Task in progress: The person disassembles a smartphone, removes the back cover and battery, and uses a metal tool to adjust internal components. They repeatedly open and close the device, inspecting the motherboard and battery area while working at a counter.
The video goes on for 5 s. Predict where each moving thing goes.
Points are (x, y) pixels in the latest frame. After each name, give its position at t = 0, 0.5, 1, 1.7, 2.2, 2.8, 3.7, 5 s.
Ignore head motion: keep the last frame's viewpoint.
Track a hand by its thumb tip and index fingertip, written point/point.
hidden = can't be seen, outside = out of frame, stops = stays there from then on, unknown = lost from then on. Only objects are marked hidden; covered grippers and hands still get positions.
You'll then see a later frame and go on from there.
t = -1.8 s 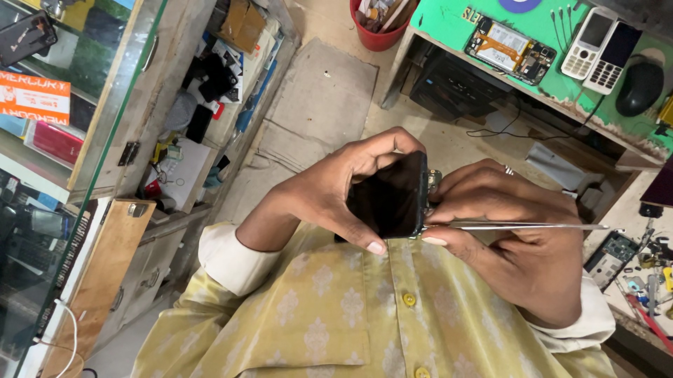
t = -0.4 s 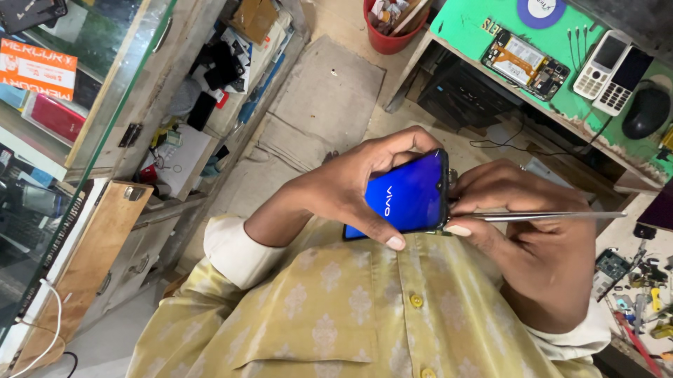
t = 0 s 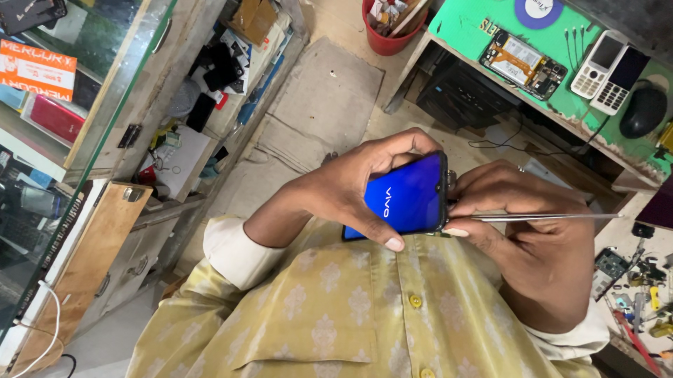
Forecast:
black Vivo smartphone with exposed battery: (400, 198) (401, 195) (393, 193) (383, 190) (380, 189) (380, 189) (371, 182) (238, 110)
metal tweezers: (532, 217) (534, 208) (526, 192) (509, 176) (504, 173) (502, 169) (495, 153) (312, 25)
left hand: (400, 252)/(434, 176) (402, 249)/(436, 173) (400, 244)/(428, 168) (395, 240)/(416, 161) (393, 239)/(412, 159) (394, 238)/(411, 158) (388, 231)/(404, 147) (261, 150)/(260, 66)
right hand: (447, 228)/(456, 211) (450, 221)/(458, 207) (446, 212)/(451, 199) (434, 203)/(440, 188) (431, 202)/(436, 187) (431, 200)/(435, 185) (427, 187)/(430, 174) (274, 95)/(278, 76)

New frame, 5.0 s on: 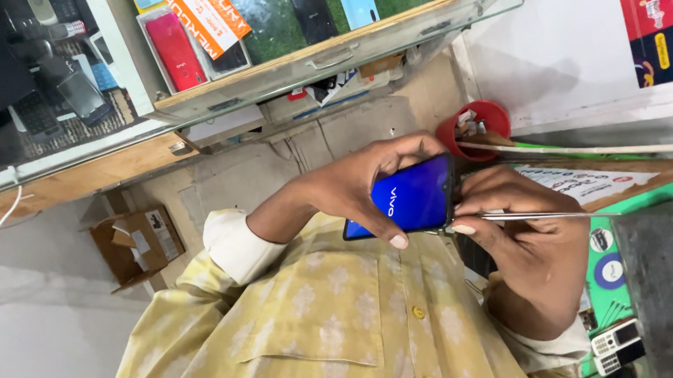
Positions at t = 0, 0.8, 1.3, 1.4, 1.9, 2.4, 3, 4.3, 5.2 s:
black Vivo smartphone with exposed battery: (404, 198) (367, 71) (314, 37) (305, 34) (308, 39) (326, 9) (283, 34) (283, 38) (282, 17)
metal tweezers: (534, 215) (573, 19) outside outside outside outside outside outside outside
left hand: (407, 249)/(444, 178) (367, 87)/outside (282, 31)/outside (282, 35)/outside (313, 59)/outside (346, 48)/outside (251, 9)/outside outside outside
right hand: (452, 221)/(464, 208) (520, 29)/(487, 44) (338, 22)/outside (329, 19)/outside (346, 26)/(325, 15) (355, 51)/outside outside outside outside

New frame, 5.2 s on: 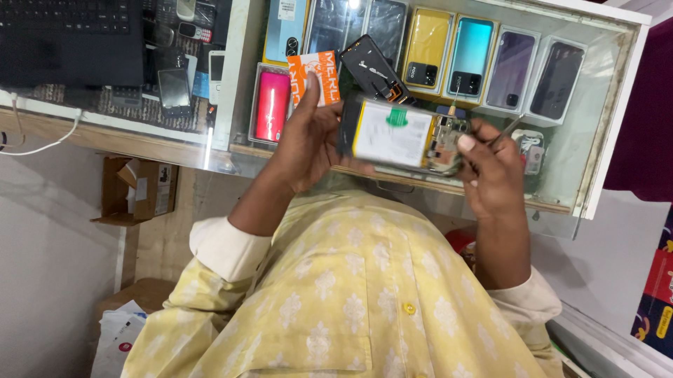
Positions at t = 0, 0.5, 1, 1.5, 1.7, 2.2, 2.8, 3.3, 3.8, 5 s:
black Vivo smartphone with exposed battery: (403, 136) (393, 106) (397, 108) (396, 114) (395, 117) (400, 121) (402, 126) stops
metal tweezers: (503, 132) (466, 163) (465, 168) (499, 161) (500, 156) (494, 158) (496, 162) (494, 160) (489, 159) (481, 172)
left hand: (313, 79)/(383, 105) (402, 154)/(383, 92) (408, 162)/(385, 97) (399, 168)/(381, 98) (398, 170)/(380, 97) (401, 178)/(385, 102) (398, 179)/(384, 102) (398, 180)/(385, 101) (399, 179)/(393, 106) (394, 172)/(396, 113)
right hand: (462, 139)/(460, 129) (427, 160)/(442, 163) (433, 168)/(449, 165) (466, 160)/(458, 156) (459, 155)/(458, 153) (454, 161)/(452, 156) (451, 165)/(452, 162) (448, 166)/(448, 162) (446, 164)/(447, 164) (439, 171)/(443, 170)

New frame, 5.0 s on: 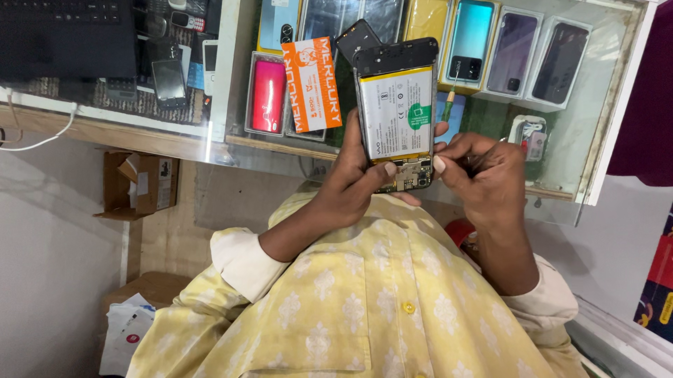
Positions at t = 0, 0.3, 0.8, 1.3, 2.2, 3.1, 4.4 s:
black Vivo smartphone with exposed battery: (399, 116) (397, 117) (397, 117) (394, 117) (389, 115) (375, 117) (377, 135)
metal tweezers: (478, 160) hidden hidden hidden hidden (404, 211) (411, 208)
left hand: (390, 160)/(391, 100) (396, 161)/(393, 105) (394, 162)/(391, 102) (394, 161)/(388, 100) (370, 121)/(396, 86) (337, 100)/(390, 91) (364, 108)/(393, 120)
right hand: (436, 159)/(440, 159) (438, 160)/(443, 161) (436, 162)/(441, 161) (436, 162)/(441, 161) (440, 153)/(445, 143) (391, 185)/(399, 174) (385, 196)/(403, 169)

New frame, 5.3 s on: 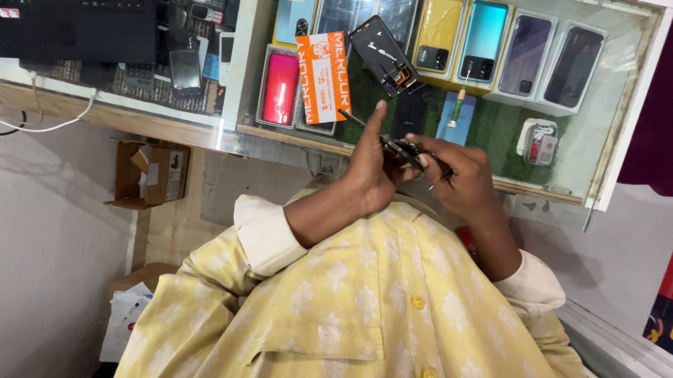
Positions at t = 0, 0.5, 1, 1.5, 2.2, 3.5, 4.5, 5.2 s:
black Vivo smartphone with exposed battery: (384, 141) (386, 136) (389, 123) (418, 100) (413, 197) (455, 191) (426, 181) (434, 169)
metal tweezers: (440, 181) (437, 181) (436, 189) (499, 181) (511, 241) (554, 166) (513, 169) (491, 164)
left hand: (379, 102)/(402, 136) (384, 97)/(409, 128) (389, 92)/(416, 119) (335, 75)/(422, 58) (359, 84)/(443, 189) (471, 179)/(482, 135) (413, 116)/(470, 139) (443, 165)/(463, 145)
right hand: (420, 154)/(417, 136) (425, 147)/(429, 143) (419, 154)/(427, 142) (473, 137)/(484, 129) (489, 191)/(486, 191) (516, 144)/(500, 143) (474, 146)/(473, 124) (455, 174)/(467, 128)

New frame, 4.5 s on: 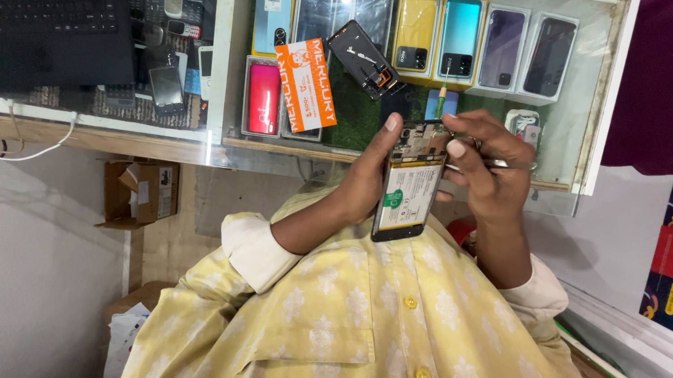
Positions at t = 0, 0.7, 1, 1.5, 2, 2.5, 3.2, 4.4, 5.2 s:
black Vivo smartphone with exposed battery: (411, 182) (416, 170) (422, 171) (431, 173) (402, 169) (414, 171) (415, 173) (408, 172) (407, 176)
metal tweezers: (494, 164) (471, 161) (463, 150) (468, 135) (468, 144) (463, 142) (466, 144) (459, 156) (457, 158)
left hand: (392, 118)/(451, 136) (424, 166)/(443, 144) (421, 184)/(446, 133) (423, 198)/(451, 130) (401, 138)/(403, 76) (408, 137)/(428, 108) (380, 150)/(406, 142) (372, 153)/(410, 106) (371, 155)/(408, 111)
right hand: (455, 143)/(452, 122) (437, 174)/(446, 127) (435, 177)/(435, 135) (443, 174)/(435, 132) (443, 157)/(441, 120) (428, 165)/(427, 139) (435, 162)/(429, 143) (424, 161)/(419, 141) (423, 165)/(418, 146)

